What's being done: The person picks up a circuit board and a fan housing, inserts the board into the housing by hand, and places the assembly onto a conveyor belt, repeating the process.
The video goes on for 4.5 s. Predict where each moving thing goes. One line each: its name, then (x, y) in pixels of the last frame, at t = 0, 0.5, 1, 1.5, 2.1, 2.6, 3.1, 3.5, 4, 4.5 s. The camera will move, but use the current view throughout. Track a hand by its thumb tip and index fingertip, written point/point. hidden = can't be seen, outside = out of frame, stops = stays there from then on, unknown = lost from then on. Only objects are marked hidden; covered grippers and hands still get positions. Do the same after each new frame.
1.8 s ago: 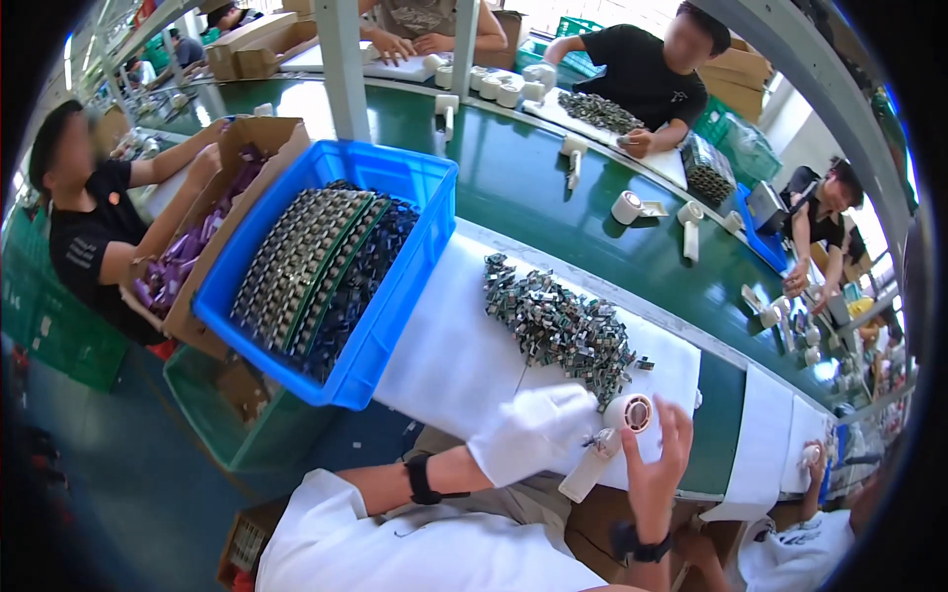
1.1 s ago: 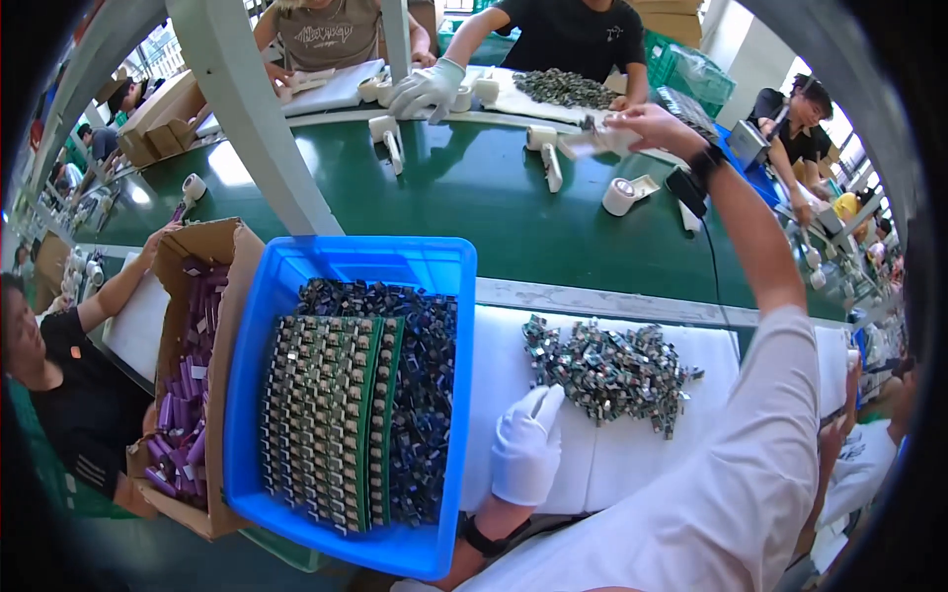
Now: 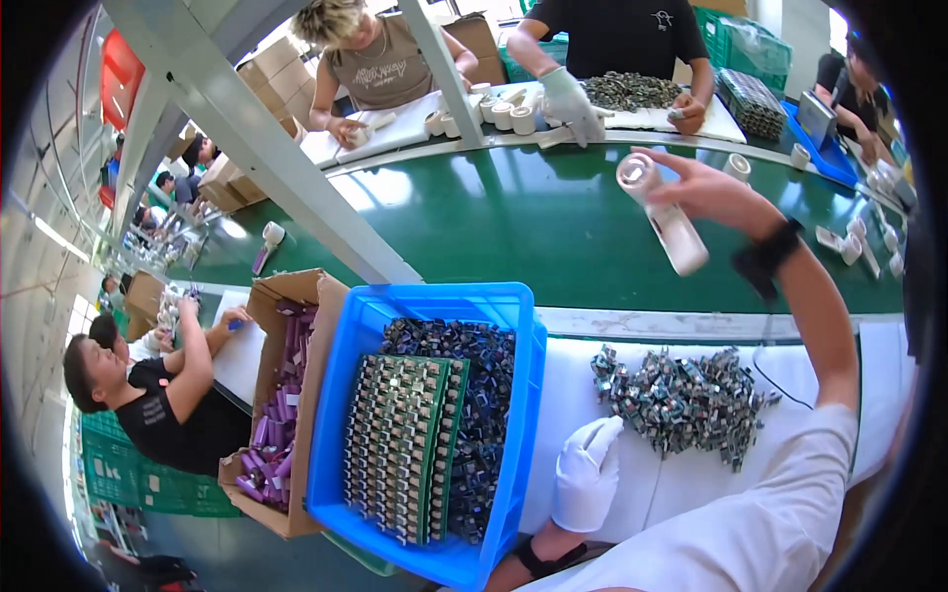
white fan housing: (659, 210) (773, 467) (755, 465) (759, 461) (758, 463) (749, 457) (745, 473) stops
small green circuit board: hidden (597, 472) (582, 497) (716, 511) (726, 470) (739, 469) (740, 484) (741, 487) (738, 480) (737, 478)
left hand: (619, 442)/(619, 423) (610, 460)/(612, 449) (606, 486)/(620, 470) (716, 520)/(733, 498) (730, 478)/(732, 455) (730, 482)/(740, 459) (729, 497)/(741, 476) (729, 494)/(741, 477) (730, 489)/(742, 465) (728, 487)/(740, 466)
right hand: (656, 203)/(640, 160) (779, 459)/(799, 426) (773, 475)/(798, 446) (745, 491)/(749, 473) (750, 477)/(753, 468) (748, 483)/(750, 476) (743, 491)/(748, 484) (741, 490)/(746, 481) (754, 489)/(758, 479) (749, 506)/(748, 499)

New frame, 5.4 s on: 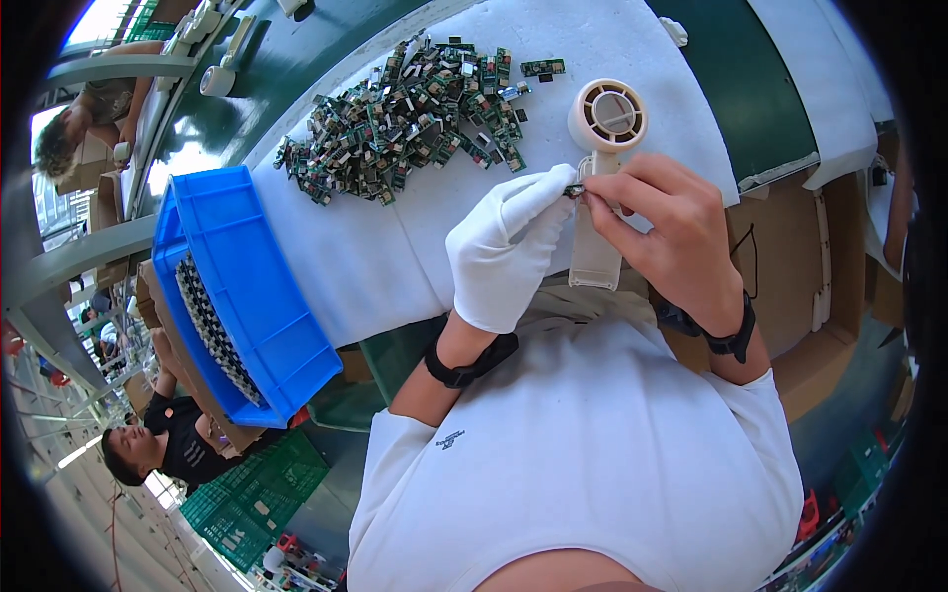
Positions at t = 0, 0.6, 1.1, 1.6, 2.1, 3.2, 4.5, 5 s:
white fan housing: (603, 163) (608, 158) outside hidden hidden hidden hidden hidden
white fan housing: (224, 68) (224, 68) (224, 68) (224, 68) (215, 88) (612, 167) (608, 183) (604, 186)
small green circuit board: (573, 191) (587, 179) outside hidden hidden hidden hidden hidden
left hand: (562, 207)/(563, 171) (576, 229)/(579, 183) (360, 204)/(324, 187) (399, 225)/(373, 193) (377, 215)/(351, 193) (560, 271)/(578, 240) (549, 208)/(548, 164) (551, 219)/(549, 177)
right hand: (600, 201)/(596, 188) (599, 213)/(599, 195) outside outside (222, 86)/(209, 73) (597, 203)/(575, 181) (590, 210)/(579, 193) (584, 217)/(578, 202)

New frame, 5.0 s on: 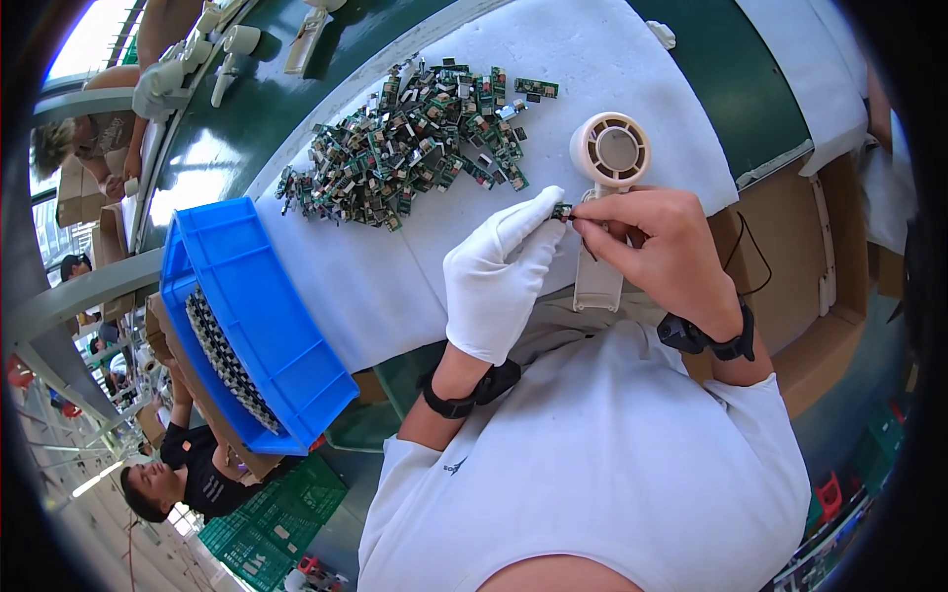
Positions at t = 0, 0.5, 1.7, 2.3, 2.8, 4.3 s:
white fan housing: (604, 195) (606, 188) (616, 216) (605, 197) (596, 199) (598, 190)
small green circuit board: (561, 213) (572, 214) (592, 245) (569, 213) (553, 200) (556, 210)
left hand: (555, 233)/(550, 192) (559, 236)/(559, 198) (579, 262)/(586, 225) (565, 231)/(564, 197) (552, 223)/(551, 193) (552, 217)/(546, 188)
right hand: (588, 228)/(581, 214) (595, 229)/(592, 216) (603, 248)/(601, 229) (598, 234)/(591, 214) (600, 263)/(584, 261) (614, 250)/(589, 243)

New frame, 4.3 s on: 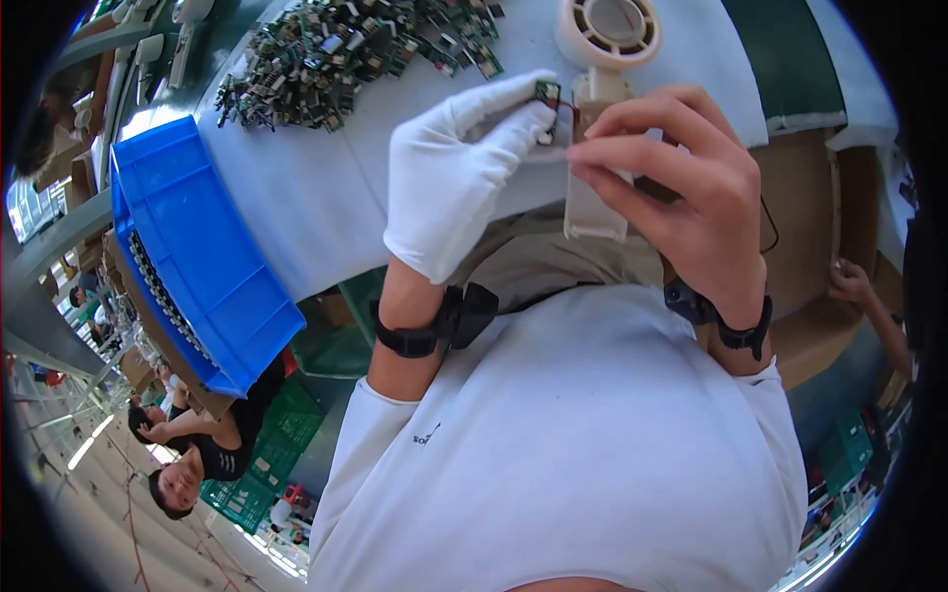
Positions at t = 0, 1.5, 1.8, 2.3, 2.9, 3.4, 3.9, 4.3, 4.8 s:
white fan housing: (603, 92) (606, 71) (603, 71) (611, 66) (546, 77) hidden outside stops
white fan housing: hidden hidden hidden hidden hidden hidden (136, 62) (147, 46) hidden
small green circuit board: (547, 112) (550, 83) (547, 89) (564, 99) (505, 108) hidden outside stops
left hand: (539, 115)/(534, 81) (553, 125)/(545, 81) (535, 116)/(521, 70) (551, 132)/(544, 81) (519, 134)/(506, 88) (262, 117)/(218, 119) (260, 96)/(232, 91) (270, 110)/(256, 99) (265, 152)/(242, 142)
right hand: (619, 167)/(587, 151) (603, 110)/(586, 84) (578, 113)/(573, 90) (581, 116)/(580, 97) (600, 101)/(591, 53) outside outside (205, 17)/(181, 4) unknown

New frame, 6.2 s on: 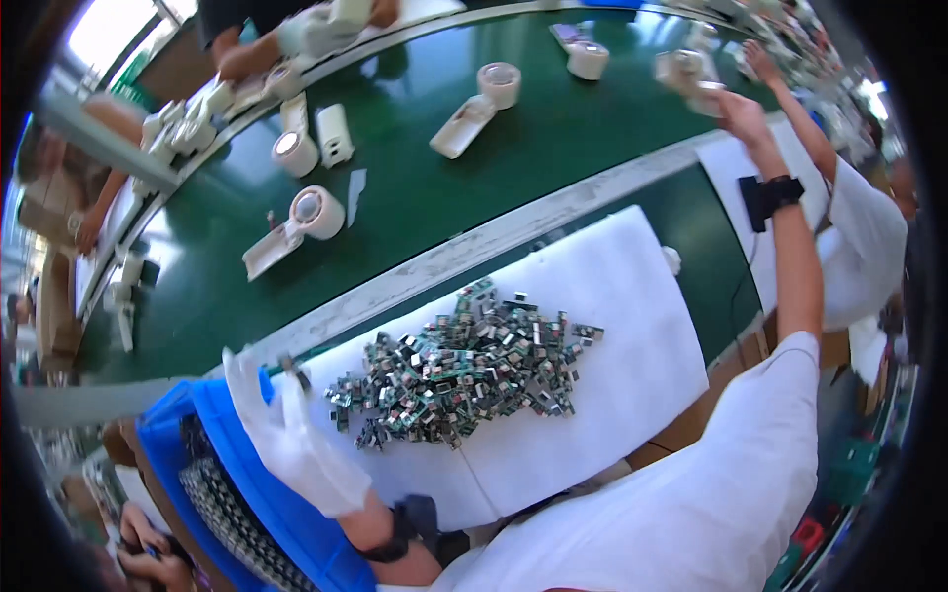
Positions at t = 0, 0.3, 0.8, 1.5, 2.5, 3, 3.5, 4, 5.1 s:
white fan housing: (690, 78) (737, 107) (704, 148) (671, 466) (626, 409) (632, 410) (635, 410) (635, 404) (637, 424)
small green circuit board: (293, 370) (224, 353) (293, 408) (371, 487) (584, 474) (551, 442) (580, 421) (588, 428) (587, 423)
left hand: (287, 380)/(233, 360) (224, 353)/(180, 345) (298, 425)/(238, 414) (380, 484)/(359, 478) (563, 473)/(589, 454) (543, 449)/(541, 420) (573, 430)/(556, 405) (606, 421)/(596, 399) (580, 439)/(578, 407)
right hand: (713, 96)/(706, 103) (744, 93)/(747, 107) (712, 132)/(700, 104) (635, 385)/(644, 350) (603, 427)/(597, 421) (596, 420)/(592, 411) (600, 421)/(592, 411) (599, 422)/(593, 411) (609, 426)/(606, 416)

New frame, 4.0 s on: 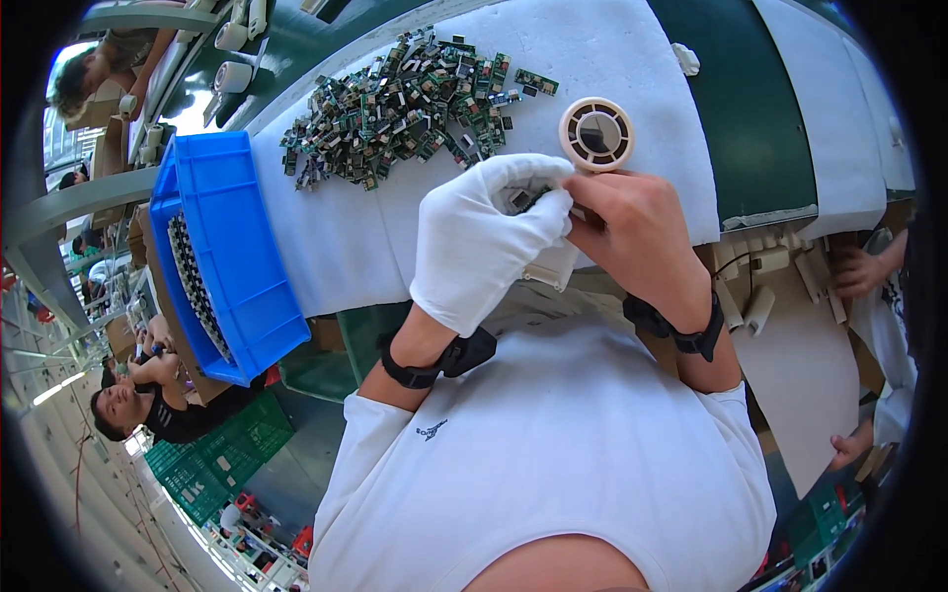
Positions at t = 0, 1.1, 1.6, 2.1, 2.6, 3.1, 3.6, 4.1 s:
white fan housing: (585, 166) (587, 193) (591, 198) (588, 197) (597, 189) (597, 190) (592, 189) (608, 179)
small green circuit board: (530, 197) (538, 197) (551, 211) (543, 201) (553, 205) (552, 200) (555, 204) hidden
left hand: (554, 194)/(550, 165) (529, 220)/(533, 176) (537, 226)/(546, 188) (535, 218)/(544, 180) (541, 220)/(551, 187) (538, 221)/(546, 181) (540, 223)/(548, 184) (559, 237)/(568, 201)
right hand: (558, 207)/(549, 185) (565, 209)/(561, 193) (570, 221)/(571, 200) (573, 222)/(568, 197) (563, 221)/(555, 206) (575, 211)/(570, 196) (575, 209)/(569, 195) (575, 220)/(576, 207)

